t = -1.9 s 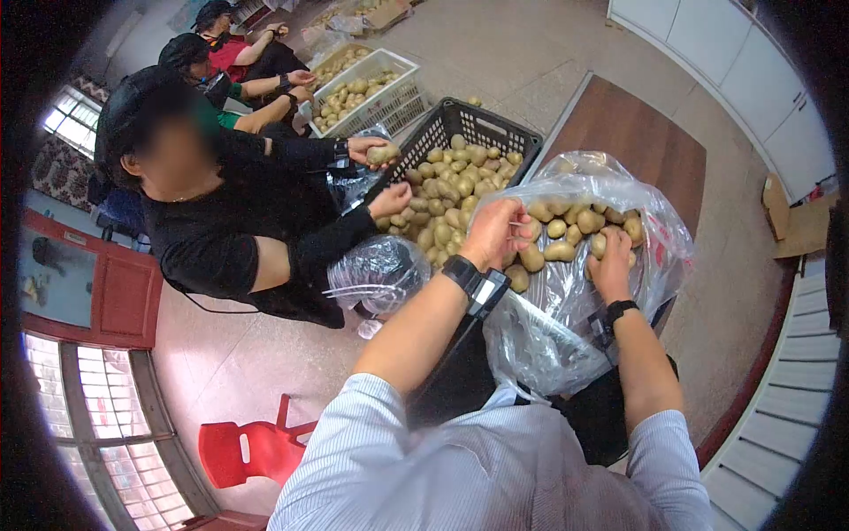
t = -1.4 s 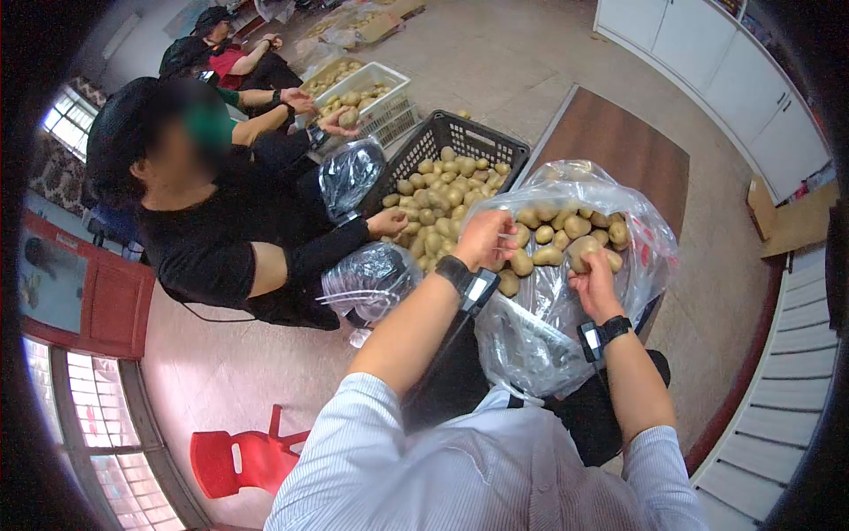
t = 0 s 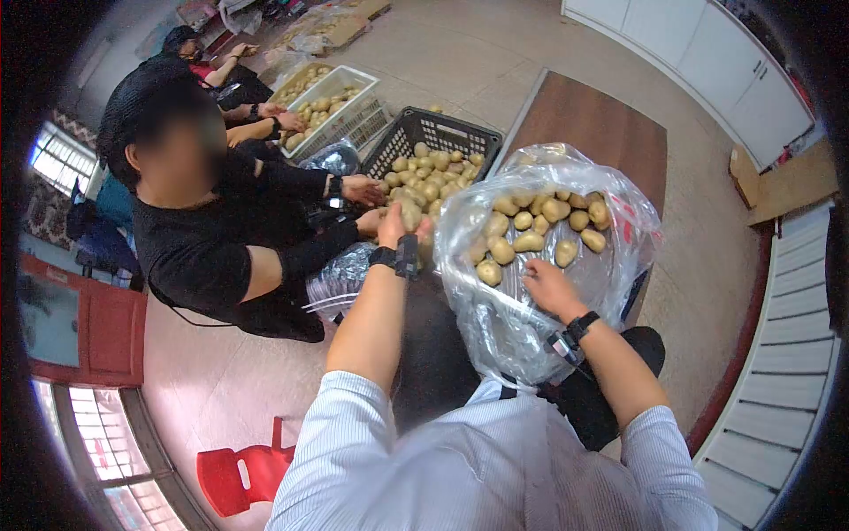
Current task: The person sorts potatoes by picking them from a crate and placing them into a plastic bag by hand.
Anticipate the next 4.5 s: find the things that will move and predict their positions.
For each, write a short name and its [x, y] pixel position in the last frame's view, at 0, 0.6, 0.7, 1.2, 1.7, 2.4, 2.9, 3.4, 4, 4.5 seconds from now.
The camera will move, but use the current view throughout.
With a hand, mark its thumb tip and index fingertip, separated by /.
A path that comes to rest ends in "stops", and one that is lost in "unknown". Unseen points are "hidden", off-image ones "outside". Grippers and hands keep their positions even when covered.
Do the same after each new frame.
left hand: [398, 201]/[406, 205] [426, 231]/[404, 214] [424, 232]/[406, 216] [449, 206]/[442, 219] [436, 210]/[428, 207] [439, 214]/[434, 212] [438, 210]/[433, 209] [439, 211]/[433, 208] [468, 213]/[443, 198] [503, 219]/[492, 219]
right hand: [528, 279]/[530, 267] [512, 286]/[513, 265] [513, 285]/[514, 266] [502, 274]/[501, 249] [482, 261]/[475, 233] [540, 266]/[531, 247] [517, 246]/[510, 226] [482, 232]/[481, 229] [520, 280]/[519, 273] [523, 242]/[524, 225]

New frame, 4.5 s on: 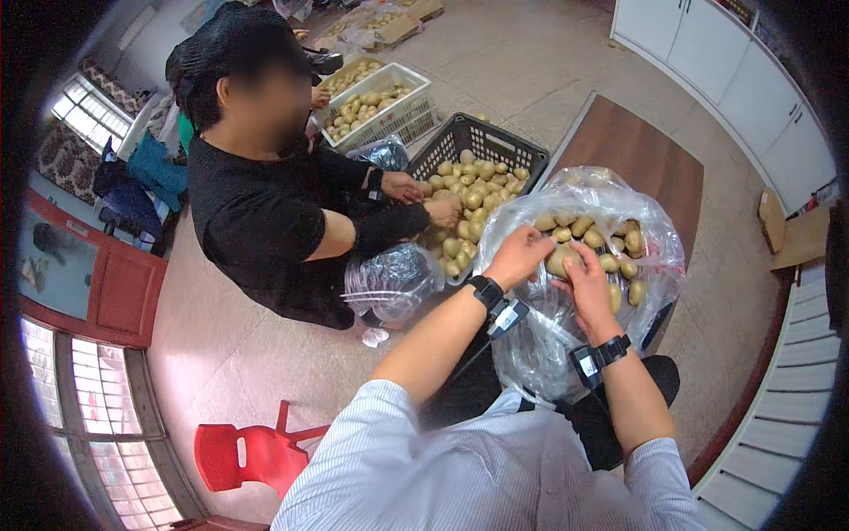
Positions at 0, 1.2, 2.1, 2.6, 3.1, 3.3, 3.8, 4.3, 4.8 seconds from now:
plump oval potato: [562, 260] [454, 224] hidden hidden hidden hidden hidden hidden hidden
oval yellow potato: [612, 297] [592, 305] [580, 306] [562, 268] [531, 237] [509, 220] hidden hidden hidden
long curved potato: [606, 263] [606, 263] [606, 263] [606, 263] [592, 279] [590, 280] [588, 291] [573, 290] [550, 274]
left hand: [551, 236]/[540, 235] [451, 221]/[446, 219] [455, 213]/[455, 214] [548, 240]/[543, 248] [527, 220]/[530, 226] [494, 199]/[498, 202] [461, 232]/[454, 232] [462, 223]/[457, 223] [544, 241]/[539, 244]
right hand: [567, 261]/[569, 245] [589, 318]/[598, 298] [580, 298]/[575, 305] [560, 267]/[549, 274] [584, 287]/[584, 274] [594, 296]/[596, 281] [584, 304]/[593, 296] [580, 286]/[579, 291] [567, 263]/[557, 279]

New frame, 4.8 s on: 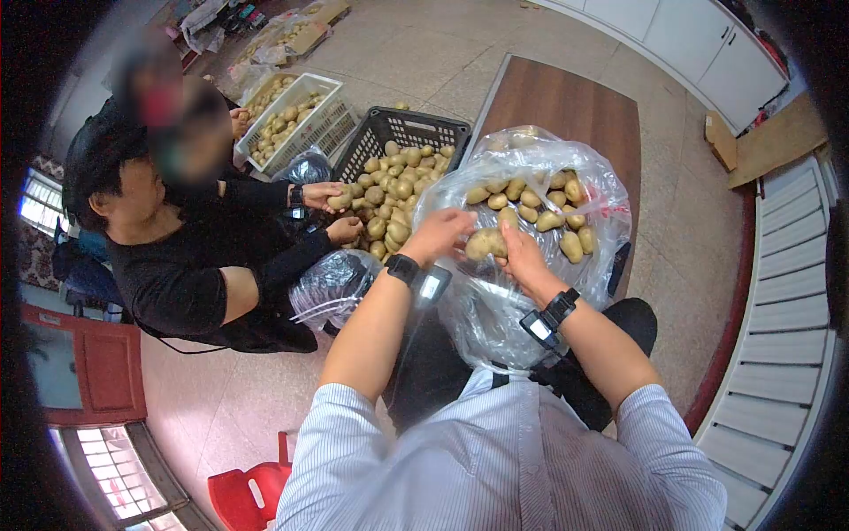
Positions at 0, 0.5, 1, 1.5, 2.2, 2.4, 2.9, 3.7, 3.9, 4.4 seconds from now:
long curved potato: [486, 244] [463, 214] [396, 196] hidden hidden hidden hidden hidden hidden hidden
oblong yellow potato: [572, 247] [572, 247] [570, 240] [559, 249] [536, 269] [537, 267] [547, 246] [502, 246] [500, 249] [462, 205]
left hand: [469, 213]/[468, 217] [458, 207]/[459, 214] [389, 190]/[395, 192] [390, 229]/[384, 228] [378, 213]/[372, 211] [391, 196]/[386, 192] [455, 201]/[452, 194] [509, 238]/[506, 232] [512, 245]/[509, 241] [454, 189]/[464, 194]
right hand: [500, 230]/[495, 247] [511, 248]/[510, 246] [570, 241]/[579, 225] [560, 258]/[571, 240] [543, 278]/[544, 259] [541, 279]/[544, 255] [542, 278]/[537, 266] [512, 241]/[507, 251] [512, 238]/[505, 251] [549, 265]/[550, 247]

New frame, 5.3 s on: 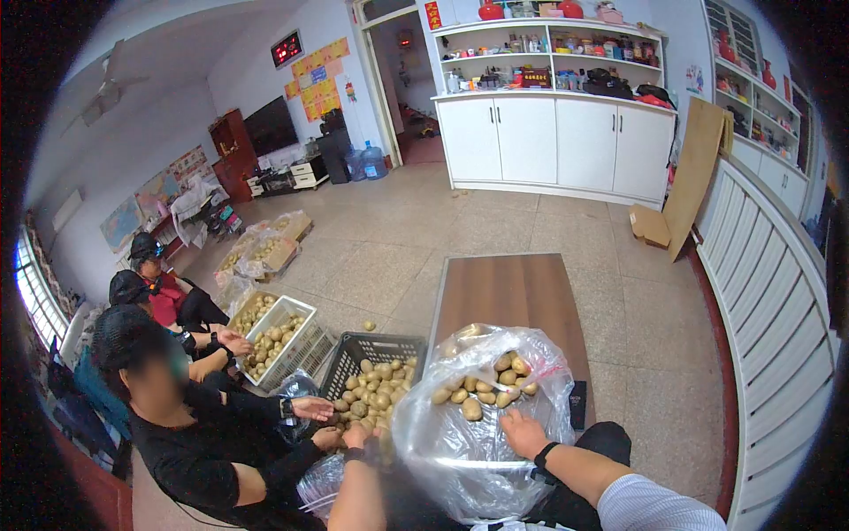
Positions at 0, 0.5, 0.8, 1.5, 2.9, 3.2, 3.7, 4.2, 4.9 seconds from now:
small yellow potato: [505, 419] [506, 429] [509, 432] [467, 424] [362, 419] [364, 423] hidden hidden hidden
left hand: [379, 430]/[362, 429] [375, 436]/[362, 434] [367, 413]/[364, 413] [432, 408]/[432, 409] [357, 409]/[359, 409] [351, 418]/[356, 420] [407, 402]/[410, 403] [444, 418]/[443, 423] [430, 405]/[425, 401]
right hand: [511, 432]/[507, 423] [512, 444]/[505, 431] [506, 441]/[505, 427] [465, 431]/[464, 428] [482, 476]/[502, 467] [498, 461]/[503, 459] [494, 463]/[499, 466] [485, 477]/[497, 481] [481, 390]/[482, 392]

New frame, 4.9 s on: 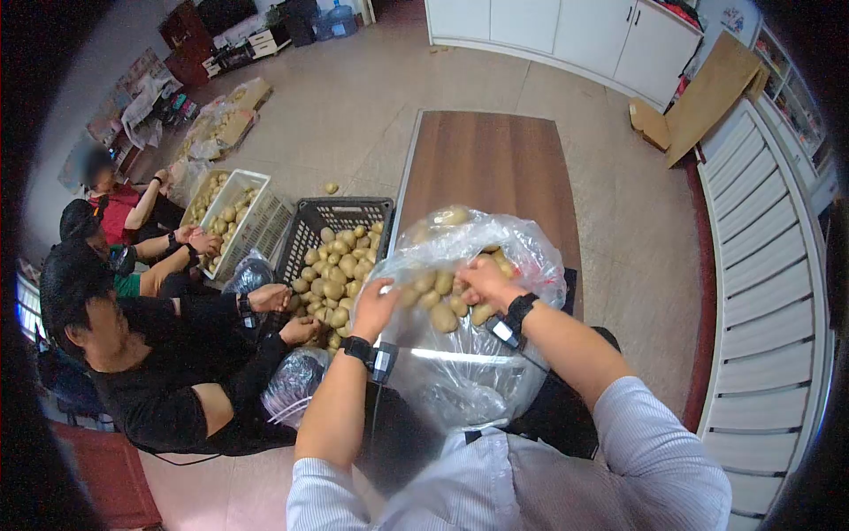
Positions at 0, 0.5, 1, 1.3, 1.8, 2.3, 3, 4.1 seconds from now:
clear plastic bag: [462, 316] [470, 296] [478, 303] [472, 311] [442, 331] [459, 331] [460, 326] [457, 320]
large oblong potato: hidden hidden hidden hidden hidden [515, 277] [465, 312] [330, 320]
left hand: [396, 291]/[391, 285] [392, 276]/[389, 267] [385, 267]/[390, 266] [396, 275]/[399, 274] [400, 291]/[406, 294] [407, 296]/[412, 298] [431, 300]/[434, 301] [307, 299]/[313, 301]
right hand: [459, 273]/[459, 274] [497, 210]/[498, 198] [509, 239]/[509, 215] [505, 286]/[501, 262] [506, 290]/[503, 267] [512, 285]/[520, 263] [474, 308]/[470, 296] [483, 261]/[482, 265]

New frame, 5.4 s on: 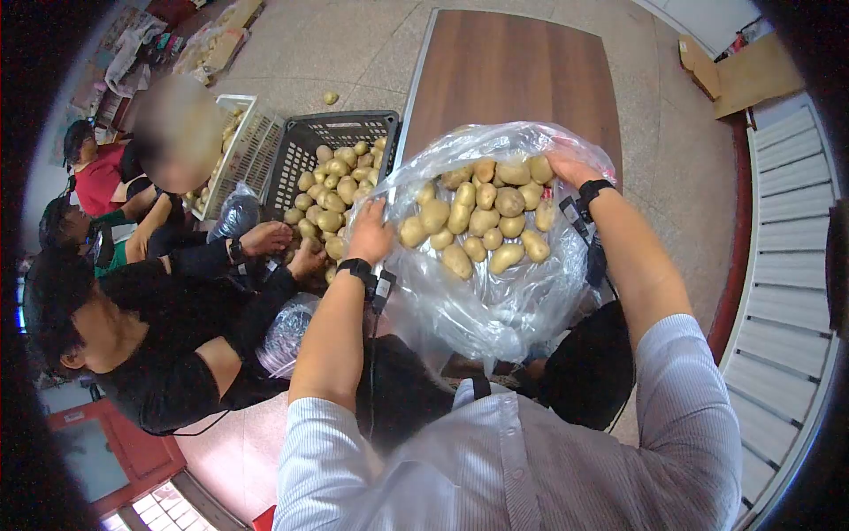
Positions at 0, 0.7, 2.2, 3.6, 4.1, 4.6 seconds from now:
clear plastic bag: [488, 242] [482, 283] [475, 280] stops
round yellow potato: hidden hidden [419, 268] [319, 254] hidden hidden
slender yellow potato: [505, 258] [505, 258] hidden [496, 272] [497, 266] [474, 271]
left hand: [389, 224]/[380, 200] [358, 225]/[363, 217] [370, 244]/[383, 243] [312, 252]/[315, 245] [328, 257]/[321, 259] [380, 244]/[385, 240]
right hand: [540, 149]/[542, 154] [508, 274]/[508, 249] [421, 270]/[420, 256] [506, 285]/[497, 269] [495, 286]/[503, 260] [472, 290]/[483, 265]

